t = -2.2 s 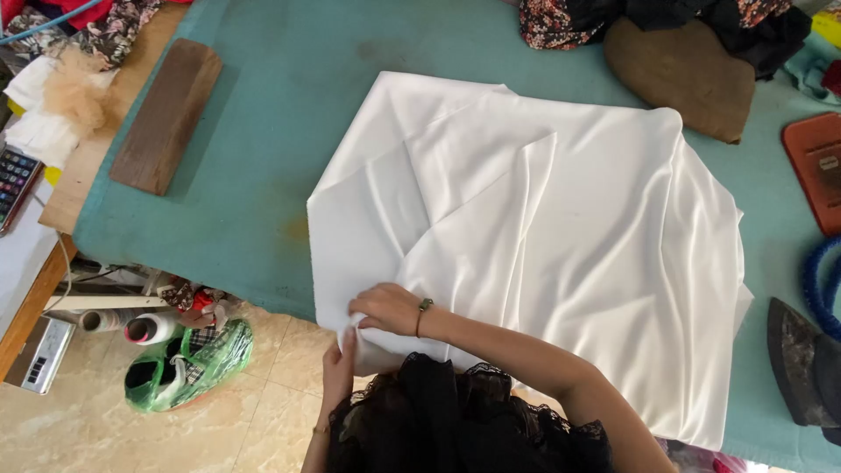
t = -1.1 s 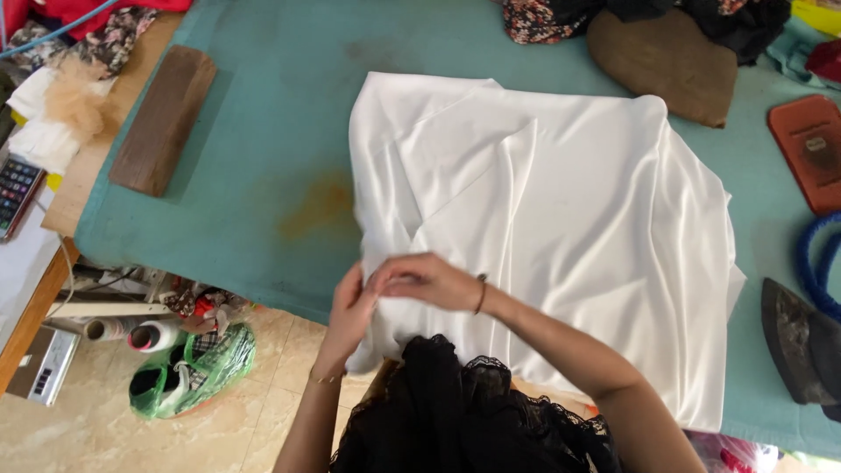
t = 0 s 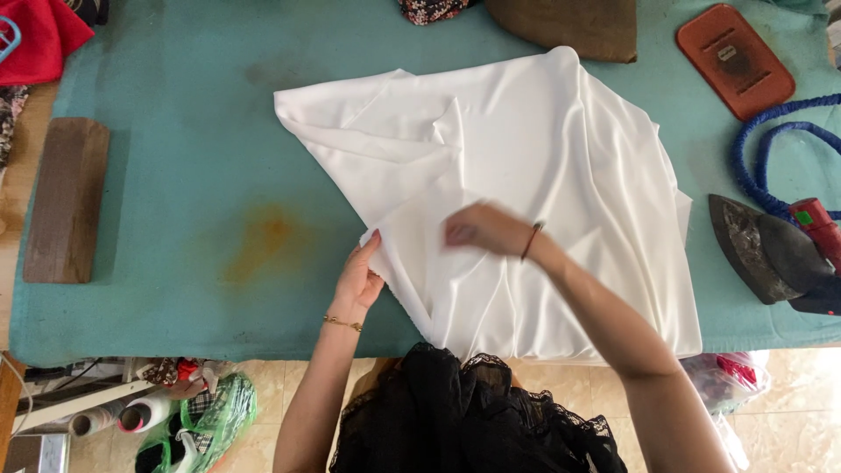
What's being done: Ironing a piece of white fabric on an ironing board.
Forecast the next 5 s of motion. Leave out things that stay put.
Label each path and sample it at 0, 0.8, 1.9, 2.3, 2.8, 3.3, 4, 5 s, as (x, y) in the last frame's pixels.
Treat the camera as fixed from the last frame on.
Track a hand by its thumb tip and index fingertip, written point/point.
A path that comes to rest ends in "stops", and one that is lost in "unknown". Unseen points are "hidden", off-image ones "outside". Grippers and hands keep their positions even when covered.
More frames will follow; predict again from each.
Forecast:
white fabric: (513, 197) (506, 204) (567, 220) (566, 247) (585, 322) outside outside (648, 342)
left hand: (376, 235)/(378, 227) (369, 244)/(375, 236) (508, 354)/(539, 347) (550, 421)/(558, 422) outside outside outside (720, 226)/(735, 225)
right hand: (447, 246)/(449, 245) (389, 232)/(405, 238) (504, 402)/(507, 392) outside outside outside outside outside

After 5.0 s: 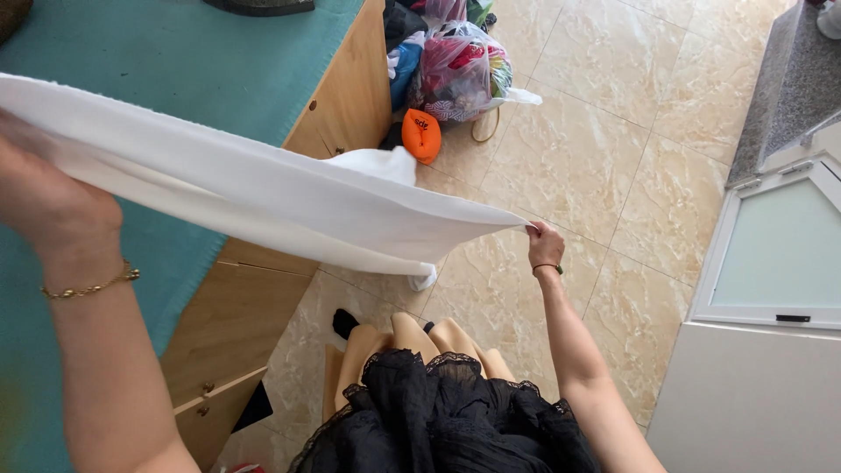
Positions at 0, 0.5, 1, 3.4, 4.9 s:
white fabric: (289, 204) (286, 219) (261, 226) (279, 212) (298, 235)
right hand: (528, 224)/(530, 222) (563, 211)/(568, 208) (511, 283)/(511, 284) (565, 253)/(574, 250) (552, 20)/(559, 29)

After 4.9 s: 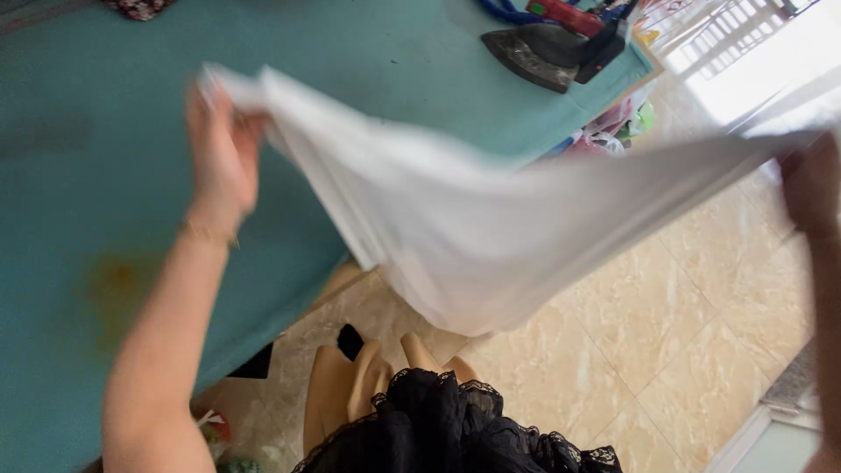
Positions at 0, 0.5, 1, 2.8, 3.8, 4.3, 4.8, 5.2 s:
white fabric: (467, 230) (430, 182) (389, 129) (134, 70) (243, 191) (188, 126) (60, 92) (244, 139)

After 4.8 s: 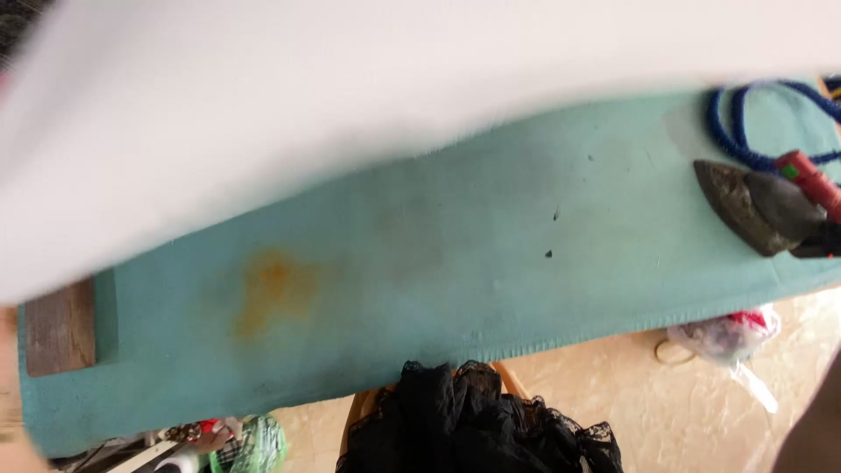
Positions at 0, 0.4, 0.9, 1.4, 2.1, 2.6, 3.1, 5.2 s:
white fabric: (315, 79) (414, 155) (398, 192) (391, 192) (405, 179) (410, 188) (419, 192) (415, 143)
left hand: (43, 267)/(42, 252) (209, 282)/(209, 272) (231, 365)/(214, 357) (316, 291)/(294, 276) (349, 253)/(324, 229) (349, 257)/(324, 233) (245, 355)/(209, 355) (78, 281)/(81, 273)
right hand: (820, 113)/(817, 115) (707, 176)/(708, 177) (678, 247)/(687, 238) (591, 162)/(603, 144) outside (641, 1)/outside (659, 260)/(683, 235) (791, 168)/(797, 159)

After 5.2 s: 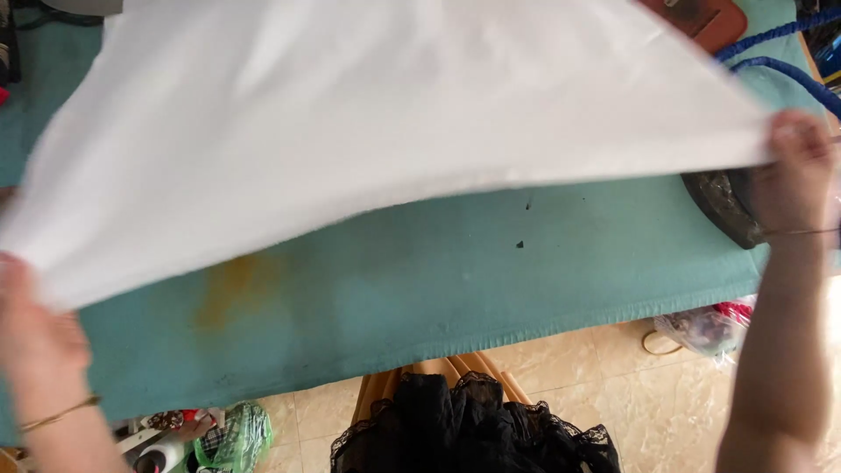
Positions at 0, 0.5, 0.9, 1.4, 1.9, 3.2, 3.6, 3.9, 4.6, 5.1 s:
white fabric: (374, 105) (373, 153) (379, 179) (365, 201) stops
steam iron with red handle and blue hose: (729, 204) (729, 204) (729, 204) (729, 204) (759, 186) (519, 187) (523, 236) (546, 225) (566, 255) (540, 255)
left hand: (37, 260)/(43, 253) (161, 296)/(161, 293) (181, 346)/(179, 348) (310, 300)/(282, 278) (377, 288)/(352, 257) (362, 292)/(340, 267) (470, 308)/(462, 288) (497, 318)/(490, 299) (499, 325)/(498, 317) (472, 324)/(466, 310)
right hand: (771, 139)/(778, 129) (642, 196)/(641, 190) (644, 239)/(644, 232) (565, 225)/(576, 203) (734, 167)/(782, 135) (485, 189)/(512, 165) (485, 242)/(514, 218) (505, 226)/(540, 207) (529, 274)/(555, 244) (494, 265)/(530, 243)

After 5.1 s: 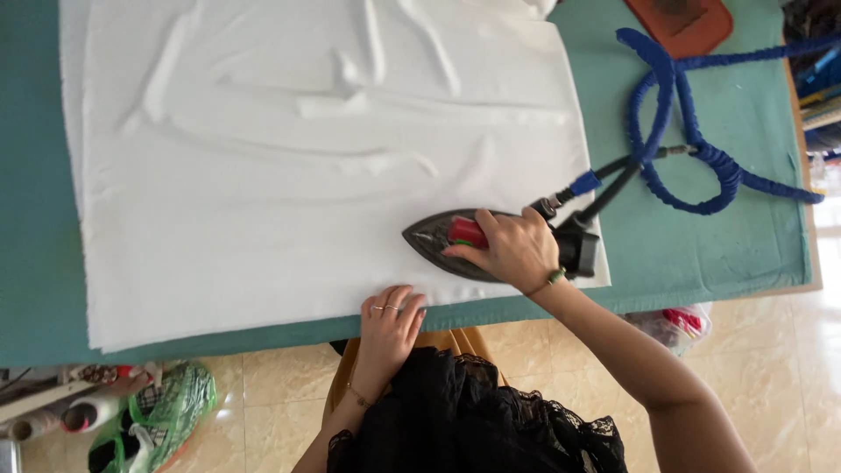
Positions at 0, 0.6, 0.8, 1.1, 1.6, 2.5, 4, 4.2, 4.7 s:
steam iron with red handle and blue hose: (493, 246) (378, 159) (353, 215) (338, 267) (329, 285) (329, 310) (185, 291) (119, 267) (67, 182)
left hand: (422, 312)/(417, 296) (355, 317)/(345, 294) (314, 320)/(308, 303) (303, 330)/(302, 316) (261, 331)/(253, 315) (249, 328)/(223, 298) (158, 337)/(125, 311) (142, 338)/(126, 313) (107, 329)/(106, 320)
right hand: (446, 252)/(486, 233) (347, 139)/(396, 129) (335, 204)/(382, 189) (330, 278)/(374, 255) (321, 291)/(364, 266) (310, 306)/(351, 269) (181, 276)/(238, 259) (117, 249)/(179, 230) (47, 139)/(117, 140)

